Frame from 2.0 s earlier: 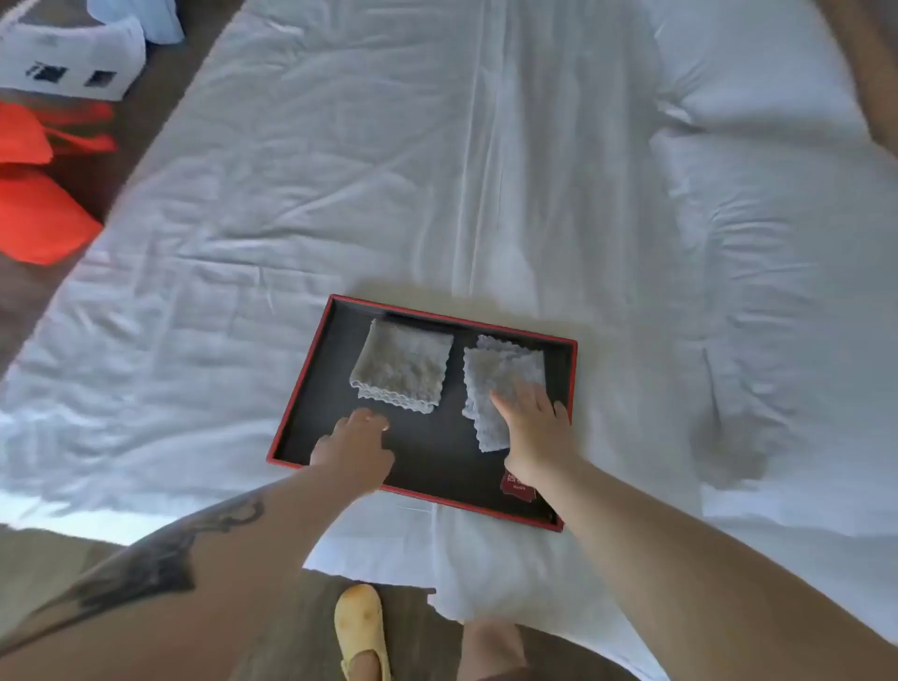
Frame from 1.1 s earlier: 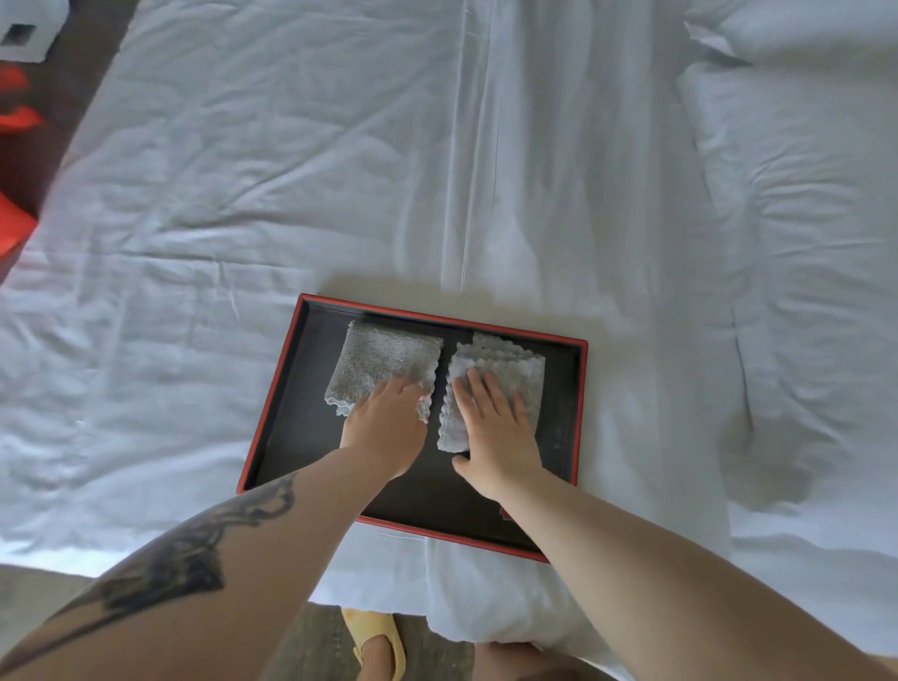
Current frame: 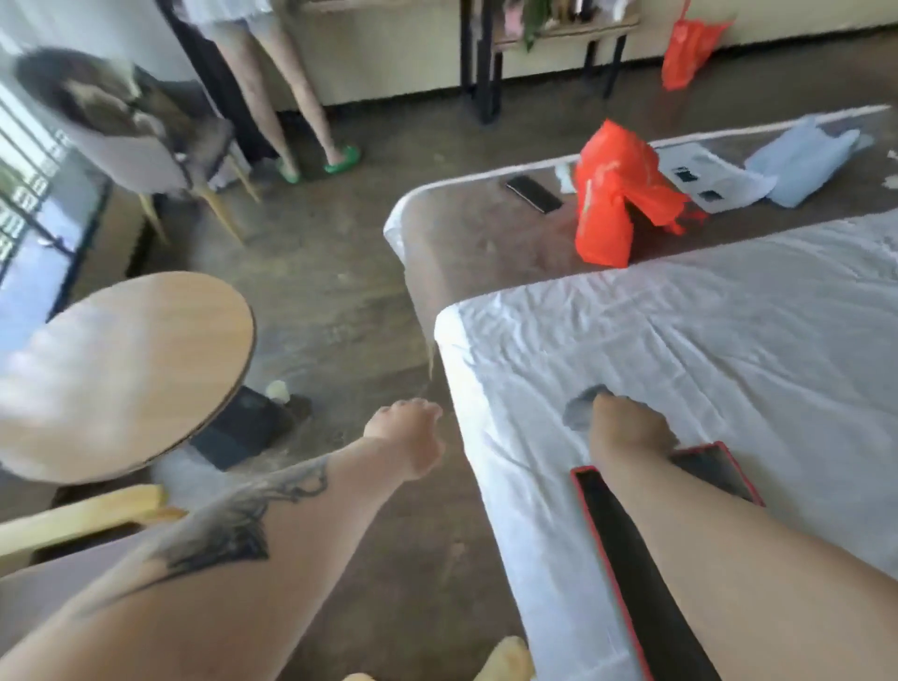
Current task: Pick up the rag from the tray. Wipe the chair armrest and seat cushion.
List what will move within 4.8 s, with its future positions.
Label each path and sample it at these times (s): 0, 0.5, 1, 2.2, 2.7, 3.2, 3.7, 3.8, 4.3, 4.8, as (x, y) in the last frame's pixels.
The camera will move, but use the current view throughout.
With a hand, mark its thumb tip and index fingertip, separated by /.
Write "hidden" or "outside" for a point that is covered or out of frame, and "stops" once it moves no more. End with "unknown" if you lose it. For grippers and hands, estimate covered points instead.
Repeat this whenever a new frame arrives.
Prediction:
light blue scalloped rag: (586, 409) (148, 461) (25, 588) outside outside outside outside outside outside outside
left hand: (438, 434)/(443, 407) outside outside outside outside outside outside outside outside outside
right hand: (622, 413)/(617, 404) (175, 440)/(172, 435) (44, 548)/(29, 570) outside outside outside outside outside outside outside

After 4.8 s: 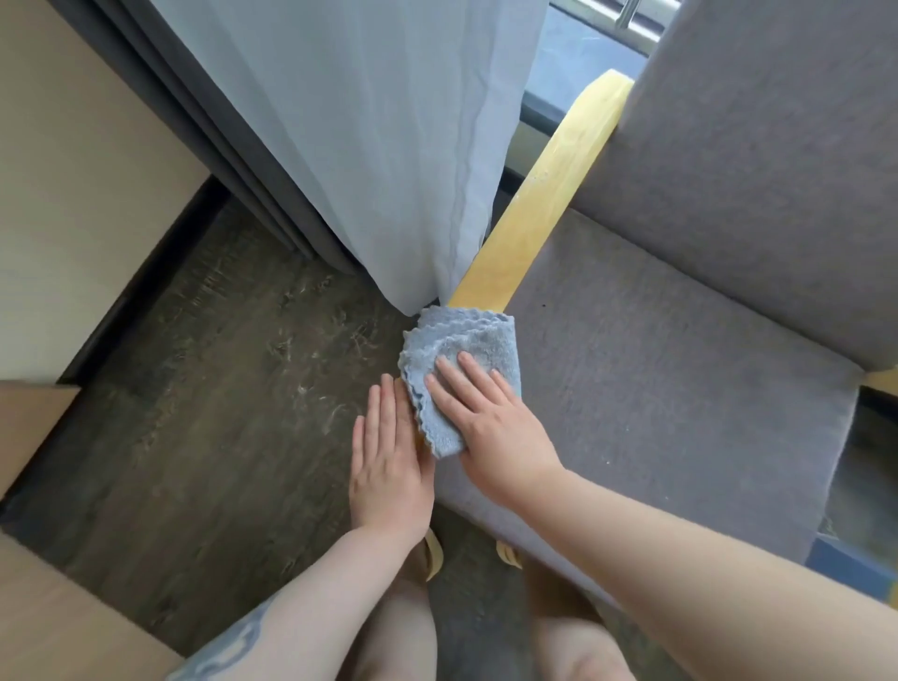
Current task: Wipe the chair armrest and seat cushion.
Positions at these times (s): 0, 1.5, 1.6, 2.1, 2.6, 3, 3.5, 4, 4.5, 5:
light blue scalloped rag: (460, 372) (424, 414) (403, 417) (423, 384) (423, 410) (423, 395) (440, 347) (453, 342) (443, 335) (471, 342)
left hand: (423, 439)/(392, 385) (406, 468)/(366, 419) (402, 474)/(352, 430) (389, 494)/(352, 421) (412, 468)/(349, 411) (421, 464)/(368, 407) (420, 461)/(360, 405) (431, 449)/(371, 389) (433, 429)/(372, 379) (436, 431)/(377, 376)
right hand: (451, 430)/(428, 373) (423, 475)/(401, 431) (411, 480)/(377, 445) (424, 448)/(401, 401) (420, 475)/(399, 427) (421, 464)/(396, 414) (435, 404)/(413, 354) (437, 399)/(425, 346) (456, 391)/(422, 349) (472, 405)/(447, 356)

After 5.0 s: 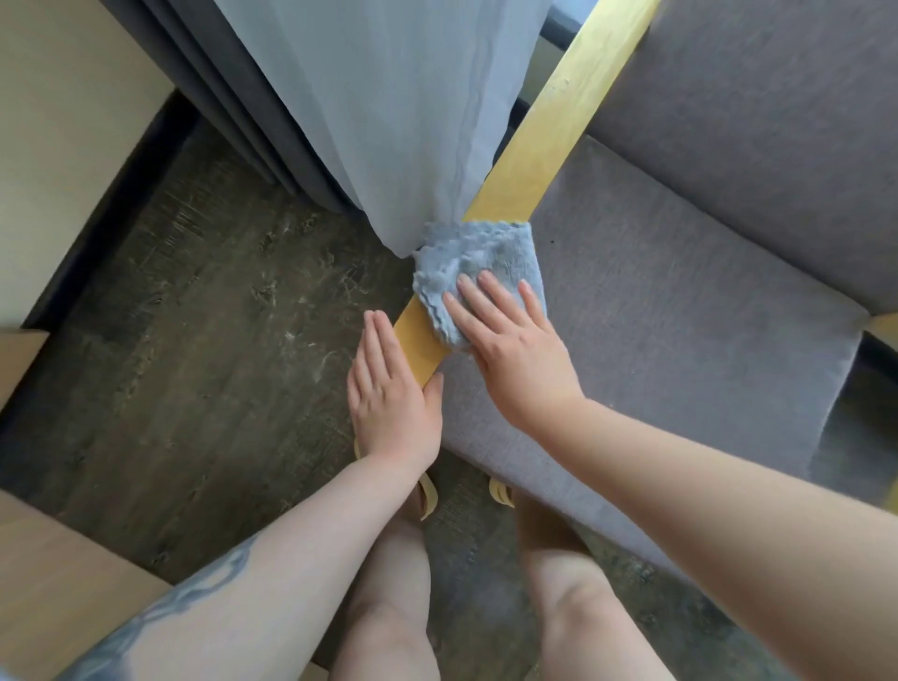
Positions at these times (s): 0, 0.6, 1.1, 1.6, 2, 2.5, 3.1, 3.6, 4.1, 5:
light blue scalloped rag: (478, 277) (450, 260) (471, 286) (434, 295) (436, 282) (485, 255) (439, 293) (475, 241) (494, 232) (527, 157)
left hand: (439, 372)/(376, 313) (437, 372)/(375, 315) (437, 373)/(375, 316) (432, 379)/(371, 326) (430, 374)/(377, 319) (432, 373)/(386, 315) (425, 374)/(380, 321) (433, 363)/(384, 314) (467, 307)/(438, 255) (473, 276)/(437, 228)
right hand: (478, 344)/(453, 291) (455, 320)/(423, 270) (460, 354)/(442, 297) (437, 361)/(404, 307) (438, 343)/(403, 293) (478, 317)/(458, 261) (439, 359)/(409, 305) (467, 300)/(448, 245) (498, 299)/(469, 243) (533, 217)/(496, 164)

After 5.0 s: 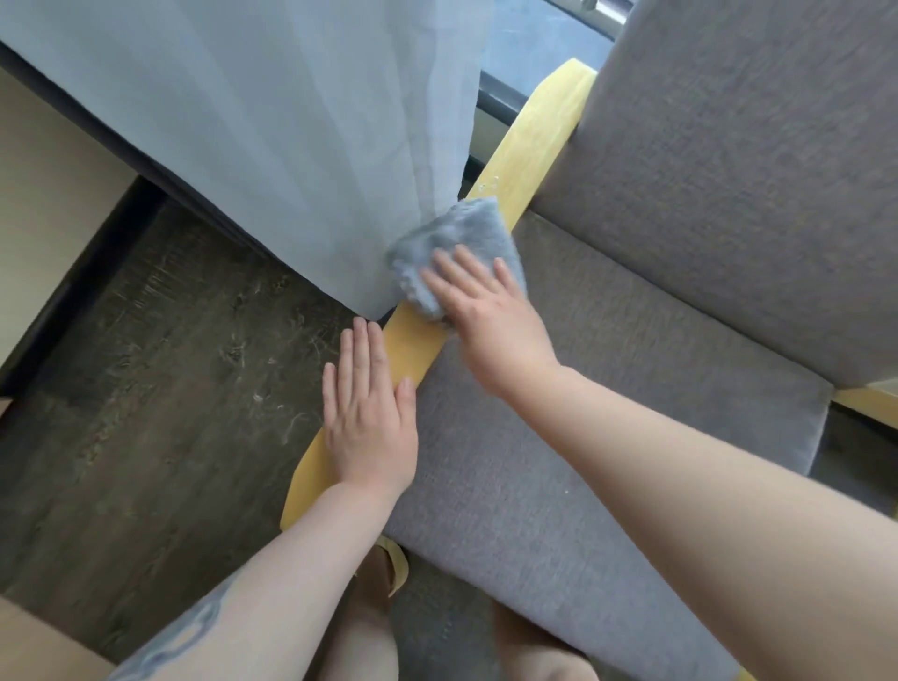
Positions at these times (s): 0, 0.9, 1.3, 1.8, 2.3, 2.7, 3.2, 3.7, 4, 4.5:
light blue scalloped rag: (456, 256) (498, 215) (491, 211) (490, 182) (548, 157) (544, 133) (557, 66) (547, 108) (553, 85) (544, 105)
left hand: (403, 377)/(368, 326) (440, 294)/(410, 253) (442, 299)/(426, 245) (440, 297)/(425, 245) (457, 299)/(465, 252) (485, 231)/(482, 176) stops
right hand: (466, 313)/(425, 263) (490, 272)/(467, 234) (485, 269)/(462, 224) (491, 233)/(466, 191) (528, 208)/(528, 147) (507, 170)/(529, 115) (513, 97)/(565, 42) (502, 141)/(556, 86) (519, 121)/(555, 65) (517, 145)/(549, 83)

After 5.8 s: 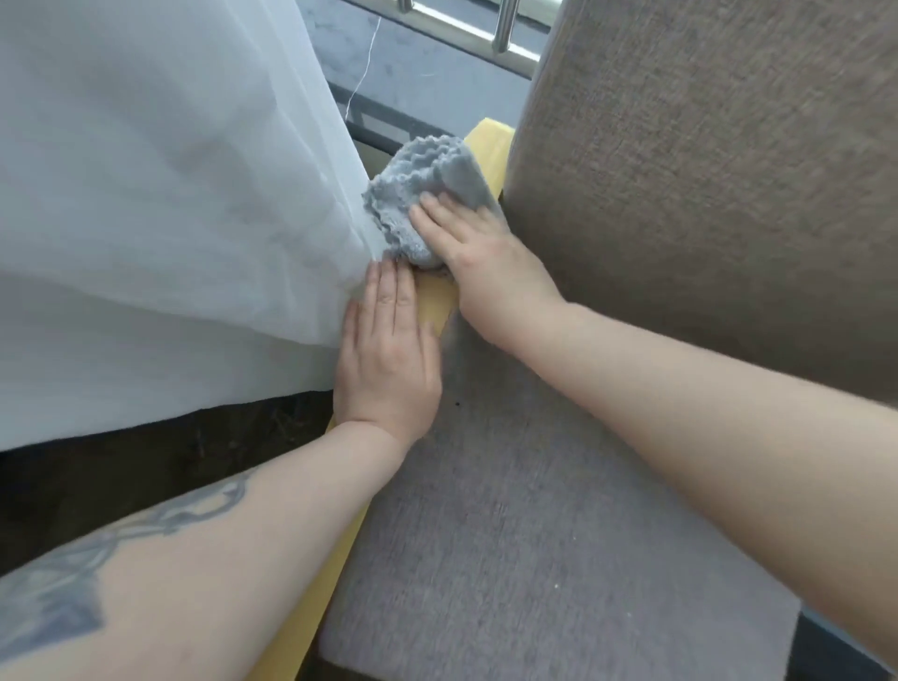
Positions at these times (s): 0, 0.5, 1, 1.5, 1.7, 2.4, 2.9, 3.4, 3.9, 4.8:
light blue scalloped rag: (428, 198) (434, 299) (323, 454) (322, 537) (291, 541) (291, 503) (245, 597) (344, 579) (367, 513) (405, 460)
left hand: (419, 325)/(396, 269) (366, 481)/(337, 419) (310, 576)/(276, 511) (245, 660)/(238, 576) outside/(221, 594) outside/(207, 613) (255, 671)/(220, 620) (262, 644)/(247, 569) (320, 571)/(312, 514) (376, 460)/(382, 399)
right hand: (460, 251)/(429, 197) (442, 373)/(409, 308) (344, 516)/(308, 461) (345, 623)/(302, 548) (321, 621)/(280, 541) (320, 556)/(273, 509) (248, 671)/(216, 635) (293, 623)/(345, 550) (318, 584)/(368, 511) (384, 508)/(381, 453)

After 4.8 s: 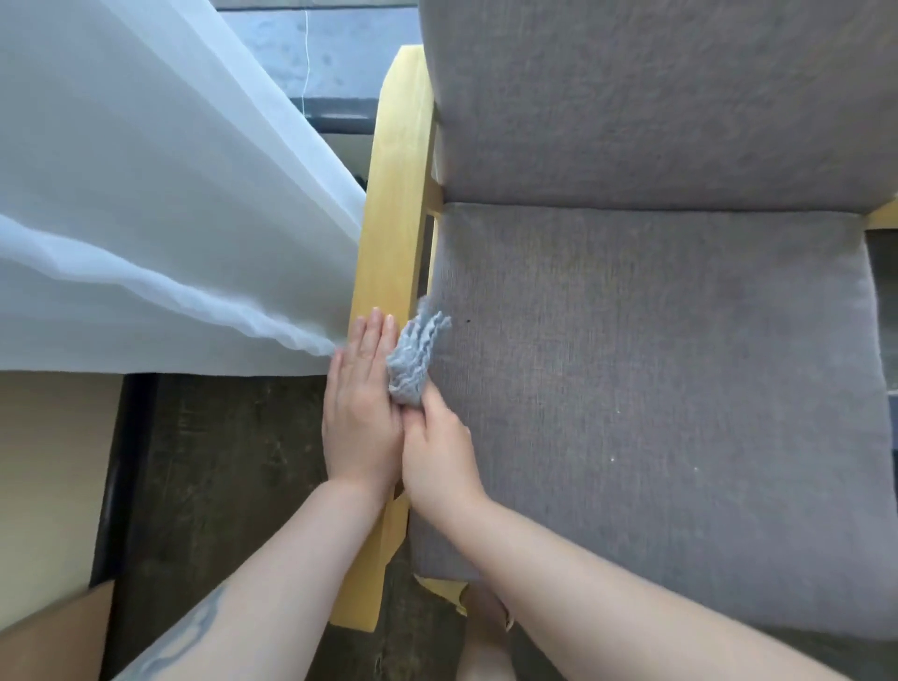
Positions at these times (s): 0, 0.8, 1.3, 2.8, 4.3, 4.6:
light blue scalloped rag: (415, 354) (428, 190) (439, 140) (326, 426) (335, 333) (348, 258)
left hand: (396, 369)/(386, 315) (389, 368)/(378, 319) (389, 364)/(379, 316) (383, 593)/(376, 530) (406, 424)/(400, 366) (408, 350)/(398, 295)
right hand: (408, 396)/(394, 355) (420, 233)/(428, 187) (422, 170)/(426, 145) (355, 463)/(326, 451) (363, 354)/(351, 352) (358, 278)/(372, 276)

